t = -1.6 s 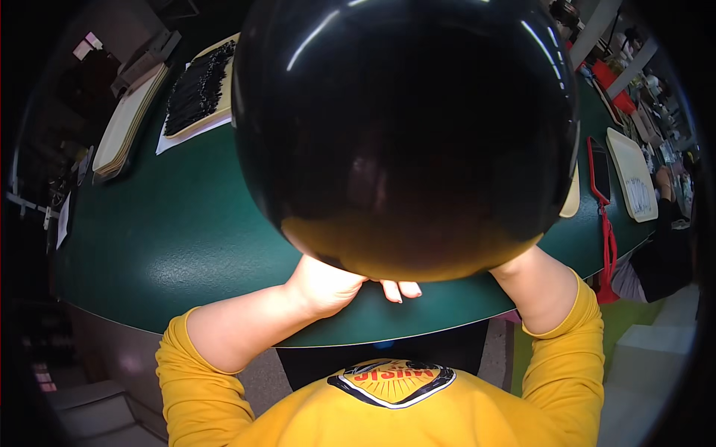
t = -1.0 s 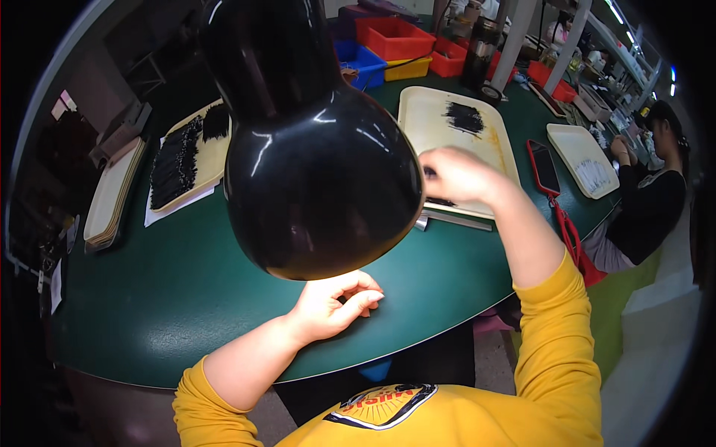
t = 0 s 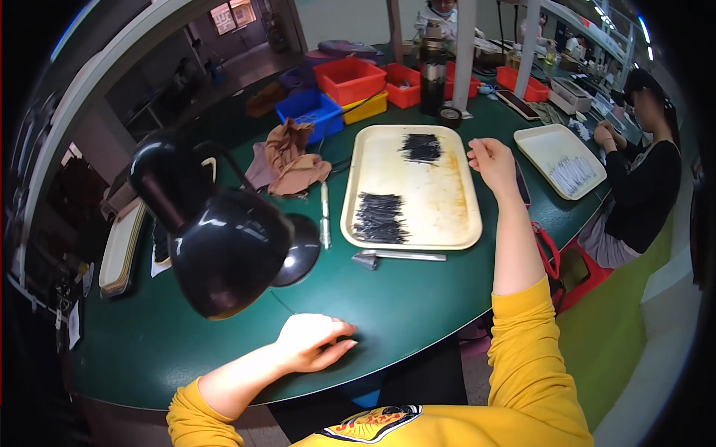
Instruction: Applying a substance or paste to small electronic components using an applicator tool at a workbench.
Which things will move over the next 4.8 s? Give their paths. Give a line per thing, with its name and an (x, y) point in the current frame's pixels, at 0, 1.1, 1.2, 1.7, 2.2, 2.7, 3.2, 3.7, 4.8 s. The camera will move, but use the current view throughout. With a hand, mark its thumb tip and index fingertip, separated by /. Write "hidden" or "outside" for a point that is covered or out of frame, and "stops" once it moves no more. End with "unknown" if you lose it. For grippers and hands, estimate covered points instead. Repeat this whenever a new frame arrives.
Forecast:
bundle of black wire components: (421, 148) (420, 147) (421, 148) (421, 153) (380, 168) (349, 212) (315, 261) (283, 308) (278, 313)
left hand: (354, 338)/(352, 327) (415, 160)/(415, 137) (416, 164)/(418, 143) (408, 163)/(410, 151) (392, 183)/(385, 183) (316, 329)/(312, 317) (316, 323)/(314, 311) (309, 303)/(315, 307) (308, 307)/(317, 311)
right hand: (470, 144)/(468, 144) (468, 139)/(468, 143) (467, 141)/(467, 145) (459, 147)/(459, 148) (436, 160)/(436, 162) (296, 352)/(268, 350) (303, 345)/(265, 332) (315, 265)/(307, 246) (325, 232)/(284, 243)

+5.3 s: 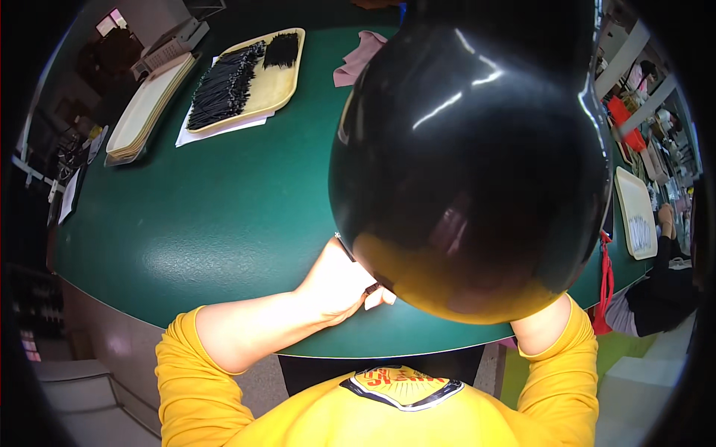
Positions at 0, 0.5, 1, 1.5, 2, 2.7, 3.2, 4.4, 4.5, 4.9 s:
bundle of black wire components: (348, 250) hidden hidden hidden (349, 262) (355, 260) (371, 245) (373, 242) (372, 244) (377, 250)
left hand: (392, 257)/(398, 258) (394, 250)/(398, 235) (391, 263)/(398, 233) (393, 257)/(401, 227) (395, 273)/(403, 259) (398, 262)/(403, 266) (409, 250)/(410, 260) (406, 241)/(403, 259) (403, 242)/(403, 259) (410, 249)/(413, 258)
right hand: (492, 159)/(450, 117) (456, 231)/(428, 218) (437, 230)/(389, 256) (433, 231)/(392, 274) (444, 208)/(411, 222) (507, 155)/(442, 123) (416, 230)/(415, 174) (427, 226)/(428, 194) stops

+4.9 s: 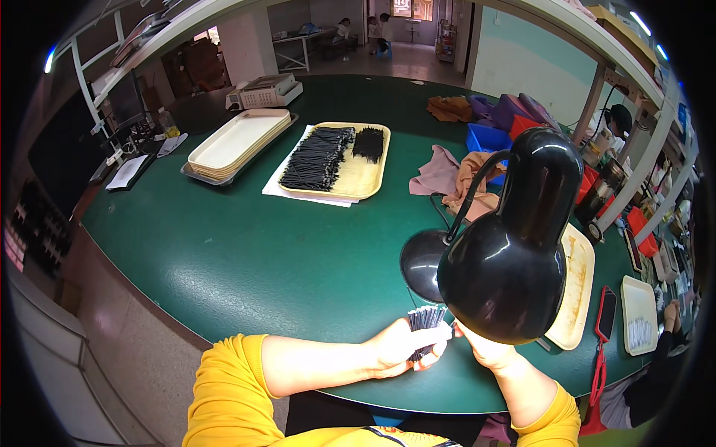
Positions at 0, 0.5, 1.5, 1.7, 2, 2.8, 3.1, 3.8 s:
bundle of black wire components: (424, 325) (421, 323) (411, 336) (415, 336) (413, 335) (402, 327) (403, 324) (411, 324)
left hand: (448, 328)/(448, 336) (440, 331)/(445, 337) (435, 342)/(442, 356) (443, 341)/(450, 355) (442, 349)/(444, 364) (427, 343)/(436, 340) (431, 338)/(437, 341) (436, 341)/(437, 342)
right hand: (459, 320)/(465, 294) (459, 312)/(471, 264) (484, 311)/(479, 309) (480, 310)/(476, 308) (484, 311)/(479, 307) (468, 327)/(465, 319) (465, 329)/(463, 318) (494, 285)/(475, 253)

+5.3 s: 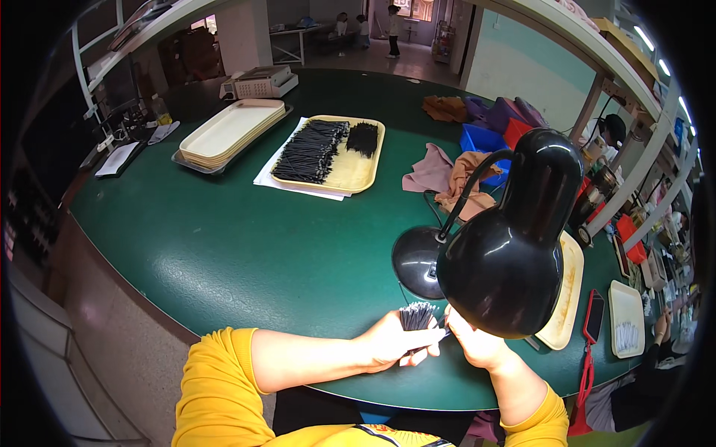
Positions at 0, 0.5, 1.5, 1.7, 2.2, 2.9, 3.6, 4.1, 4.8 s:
bundle of black wire components: (416, 320) (418, 320) (398, 326) (401, 354) (404, 354) (401, 328) (402, 327) (413, 331) (411, 322)
left hand: (442, 330)/(433, 337) (441, 328)/(436, 335) (429, 335)/(434, 335) (425, 332)/(435, 326) (428, 336)/(436, 334) (428, 335)/(438, 337) (431, 333)/(440, 339) (437, 339)/(440, 348) (436, 331)/(435, 339)
right hand: (451, 318)/(446, 311) (452, 323)/(446, 312) (476, 321)/(474, 295) (485, 345)/(481, 321) (468, 344)/(462, 328) (464, 298)/(446, 308) (477, 299)/(454, 283) (451, 314)/(448, 283) (454, 309)/(450, 292)

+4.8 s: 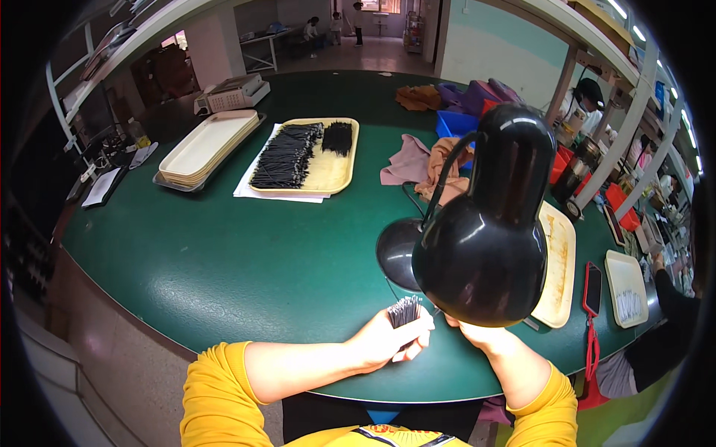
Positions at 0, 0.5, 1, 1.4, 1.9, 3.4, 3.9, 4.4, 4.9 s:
bundle of black wire components: (404, 315) (402, 319) (410, 319) (413, 318) (409, 320) (423, 331) (427, 326) (416, 308) (400, 312)
bundle of black wire components: hidden (517, 278) (517, 278) (519, 274) (509, 252) (516, 207) (520, 207) stops
left hand: (430, 322)/(430, 329) (429, 323)/(424, 335) (431, 325)/(424, 334) (432, 326)/(426, 334) (430, 329)/(424, 335) (441, 340)/(435, 340) (445, 337)/(435, 339) (441, 314)/(436, 323) (425, 318)/(419, 324)
right hand: (447, 297)/(441, 280) (447, 301)/(443, 294) (512, 235)/(515, 230) (506, 274)/(508, 251) (506, 264)/(513, 244) (529, 195)/(534, 197) (535, 192)/(539, 193) (477, 252)/(466, 227) (423, 285)/(423, 287)

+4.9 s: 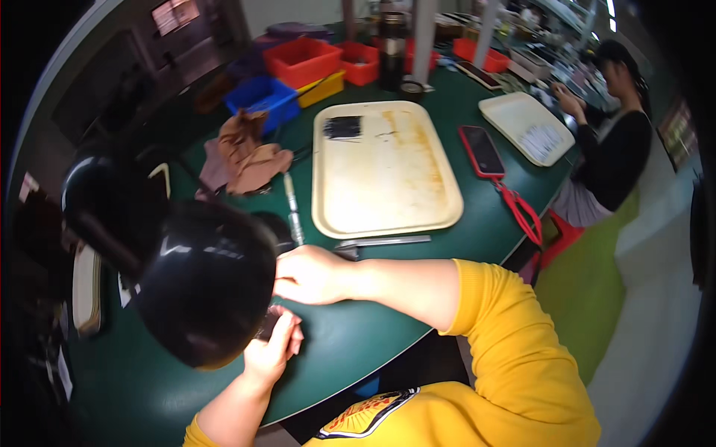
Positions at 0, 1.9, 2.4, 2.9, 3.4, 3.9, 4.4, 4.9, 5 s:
bundle of black wire components: (268, 324) (282, 314) (282, 316) (283, 312) (282, 313) (290, 306) (292, 308) (301, 304) (300, 303)
smartphone in red case with lanyard: (481, 151) (474, 148) (475, 149) (477, 147) (493, 208) (364, 296) hidden hidden hidden
left hand: (293, 315)/(297, 321) (304, 311)/(304, 316) (305, 312)/(303, 317) (306, 310)/(305, 314) (305, 311)/(305, 314) (310, 305)/(310, 302) (313, 308)/(310, 310) (320, 305)/(317, 310) (320, 304)/(317, 310)
right hand: (274, 286)/(278, 284) (487, 156)/(499, 151) (493, 161)/(500, 156) (474, 168)/(504, 158) (491, 255)/(529, 217) (372, 365)/(412, 294) outside unknown

